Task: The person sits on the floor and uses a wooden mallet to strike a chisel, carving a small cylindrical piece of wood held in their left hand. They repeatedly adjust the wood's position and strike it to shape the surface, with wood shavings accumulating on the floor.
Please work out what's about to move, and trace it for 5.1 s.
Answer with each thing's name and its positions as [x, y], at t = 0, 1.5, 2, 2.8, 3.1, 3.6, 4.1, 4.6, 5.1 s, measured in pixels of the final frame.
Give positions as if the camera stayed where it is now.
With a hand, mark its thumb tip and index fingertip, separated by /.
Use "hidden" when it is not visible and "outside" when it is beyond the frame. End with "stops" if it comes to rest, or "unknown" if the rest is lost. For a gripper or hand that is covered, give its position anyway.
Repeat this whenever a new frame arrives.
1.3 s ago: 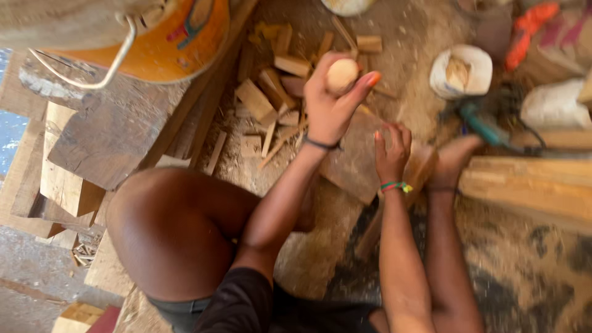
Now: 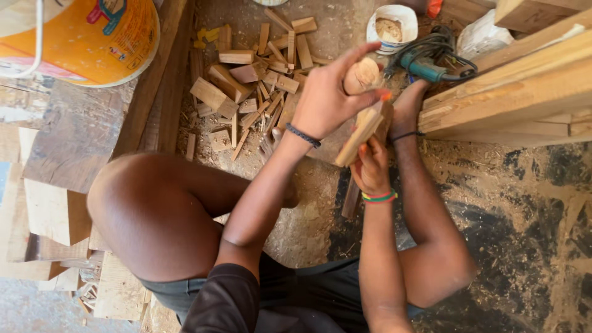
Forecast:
chisel with round wooden handle: [362, 78] [357, 138] [361, 73] [347, 59] [349, 66] [359, 86] [348, 93] [348, 81] [375, 138]
small flat wood piece: [360, 137] [386, 243] hidden hidden hidden hidden hidden hidden hidden
left hand: [386, 93]/[377, 40] [397, 156]/[381, 124] [394, 82]/[378, 59] [377, 63]/[359, 51] [380, 69]/[360, 59] [389, 89]/[373, 77] [374, 92]/[358, 83] [363, 90]/[350, 65] [376, 151]/[380, 139]
right hand: [365, 145]/[355, 127] [380, 249]/[386, 231] [327, 129]/[334, 131] [309, 123]/[313, 121] [310, 125]/[312, 121] [333, 125]/[335, 120] [377, 161]/[378, 162] [361, 162]/[353, 168] [349, 172]/[358, 175]

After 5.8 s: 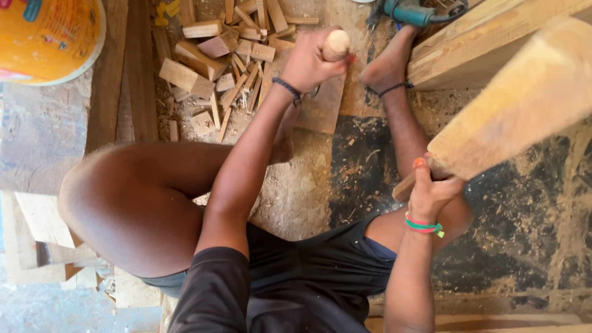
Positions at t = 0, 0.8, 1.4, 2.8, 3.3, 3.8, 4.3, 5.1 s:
chisel with round wooden handle: [334, 47] [354, 59] [356, 69] [356, 62] [364, 67] [354, 64] [353, 65] [357, 55]
wooden mallet: [504, 116] [509, 144] [409, 79] [510, 80] [498, 62] [411, 65] [416, 75] [553, 142]
left hand: [356, 56]/[344, 53] [367, 74]/[360, 58] [372, 84]/[374, 61] [372, 76]/[361, 62] [376, 79]/[370, 64] [371, 79]/[372, 60] [371, 77]/[368, 58] [367, 75]/[361, 61]
right hand: [421, 154]/[436, 154] [445, 153]/[475, 147] [394, 141]/[434, 125] [424, 127]/[454, 116] [443, 121]/[502, 99] [419, 126]/[459, 109] [424, 134]/[470, 117] [516, 125]/[591, 111]

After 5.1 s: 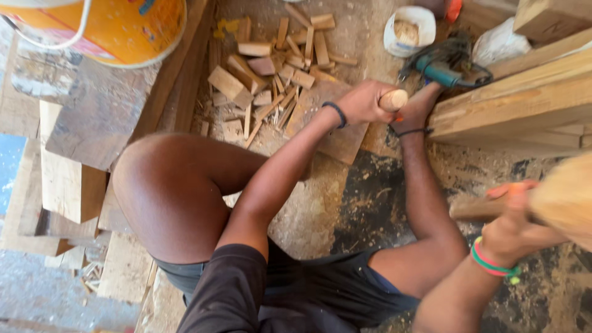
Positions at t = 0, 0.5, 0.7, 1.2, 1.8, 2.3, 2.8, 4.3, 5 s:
chisel with round wooden handle: [391, 101] [374, 109] [377, 110] [381, 107] [371, 105] [371, 104] [371, 103] hidden [369, 111]
wooden mallet: [560, 199] [428, 121] [533, 125] [564, 159] outside [402, 118] [543, 168] [402, 127] [461, 112]
left hand: [397, 119]/[393, 106] [384, 119]/[390, 110] [385, 124]/[378, 114] [390, 123]/[383, 111] [378, 123]/[377, 115] [379, 120]/[378, 102] [378, 119]/[373, 109] [368, 120]/[379, 105] [370, 130]/[377, 116]
right hand: [524, 183]/[585, 185] [423, 168]/[460, 156] [450, 173]/[481, 163] [474, 175]/[486, 167] [565, 207]/outside [406, 169]/[432, 150] [486, 171]/[495, 166] [406, 181]/[437, 165] [418, 158]/[441, 151]

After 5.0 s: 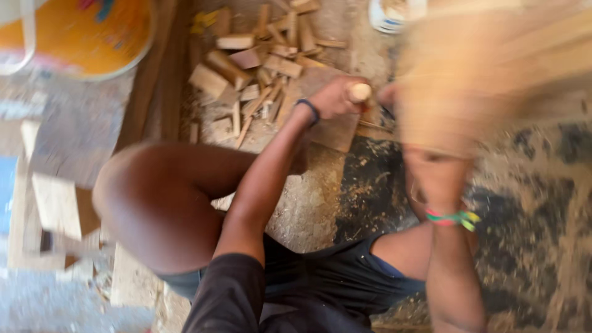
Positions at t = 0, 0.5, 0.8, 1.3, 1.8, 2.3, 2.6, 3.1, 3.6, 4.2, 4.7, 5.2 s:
chisel with round wooden handle: [358, 93] [349, 95] [350, 99] [346, 96] [347, 102] [344, 103] [342, 103] [336, 103] [341, 100] [294, 73] [294, 51] [289, 48]
wooden mallet: [453, 88] [497, 75] [546, 139] [400, 108] [526, 133] [387, 106] [490, 88] [374, 99] [384, 137] [342, 172] [338, 181] [338, 181]
thin split wood stick: hidden hidden hidden hidden hidden hidden [362, 124] [362, 124] [362, 124] [362, 124] [362, 124] [370, 102]
left hand: [361, 113]/[366, 97] [355, 113]/[356, 103] [357, 116]/[356, 105] [352, 111]/[359, 103] [352, 117]/[353, 107] [347, 116]/[355, 104] [350, 121]/[351, 109] [339, 116]/[348, 104] [346, 115]/[352, 102] [315, 74]/[306, 71] [317, 47]/[306, 47] [315, 41]/[303, 41]
right hand: [411, 140]/[435, 131] [432, 148]/[471, 130] [497, 132]/[516, 129] [398, 163]/[426, 145] [449, 144]/[450, 144] [377, 159]/[404, 140] [405, 145]/[438, 134] [374, 154]/[407, 130] [378, 182]/[398, 170] [369, 209]/[376, 188] [360, 135]/[365, 125] [368, 107]/[364, 110]

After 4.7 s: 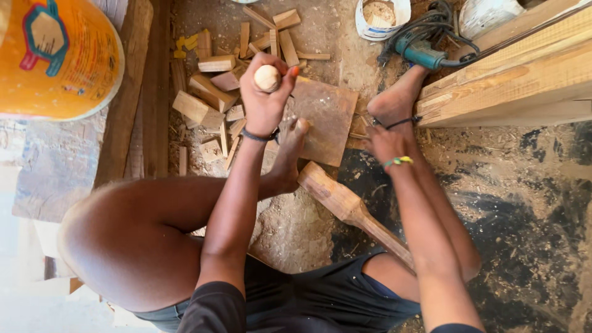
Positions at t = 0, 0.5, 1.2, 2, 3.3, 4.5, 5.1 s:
chisel with round wooden handle: [267, 80] [262, 77] [274, 80] [268, 92] [298, 121] [323, 124] [350, 97]
wooden mallet: [342, 202] [342, 202] [342, 202] [342, 202] [342, 202] [380, 137] [372, 144]
thin split wood stick: [358, 136] [364, 114] [320, 69] [320, 69] [504, 262] hidden hidden
left hand: [292, 71]/[280, 73] [289, 65]/[276, 68] [300, 71]/[287, 73] [298, 85]/[284, 87] [335, 118]/[319, 117] [353, 126]/[337, 117] [367, 106]/[358, 94]
right hand: [363, 142]/[368, 131] [368, 112]/[365, 115] [419, 71]/[413, 80] [329, 86]/[338, 86] [493, 266]/[492, 263] [373, 160]/[401, 142] [366, 170]/[389, 157]

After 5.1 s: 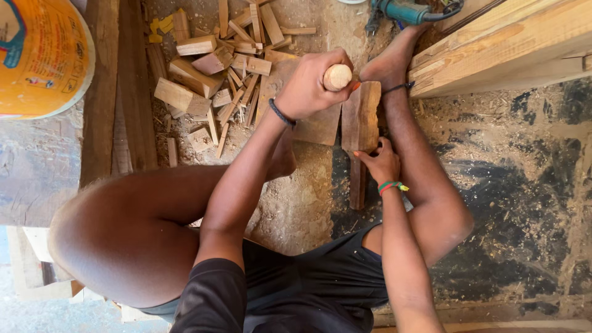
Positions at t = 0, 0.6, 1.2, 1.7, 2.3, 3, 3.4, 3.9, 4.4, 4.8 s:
chisel with round wooden handle: [336, 79] [336, 84] [318, 51] [330, 77] [340, 78] [336, 72] [333, 69] [334, 75] [334, 81] [334, 75]
wooden mallet: [361, 128] [352, 122] [339, 138] [339, 138] [339, 138] [339, 138] [339, 138] [339, 138] [339, 138] [359, 137]
left hand: [354, 88]/[344, 75] [353, 94]/[342, 79] [339, 59]/[325, 56] [349, 90]/[339, 81] [355, 95]/[348, 79] [360, 91]/[362, 54] [352, 81]/[338, 69] [345, 102]/[343, 64] [351, 95]/[340, 79] [351, 91]/[338, 79]
right hand: [356, 154]/[379, 140] [361, 154]/[384, 138] [375, 143]/[389, 134] [418, 56]/[433, 29] [343, 27]/[373, 6] [273, 19]/[312, 40] outside [263, 23]/[311, 26] [391, 105]/[391, 104] [353, 152]/[361, 147]

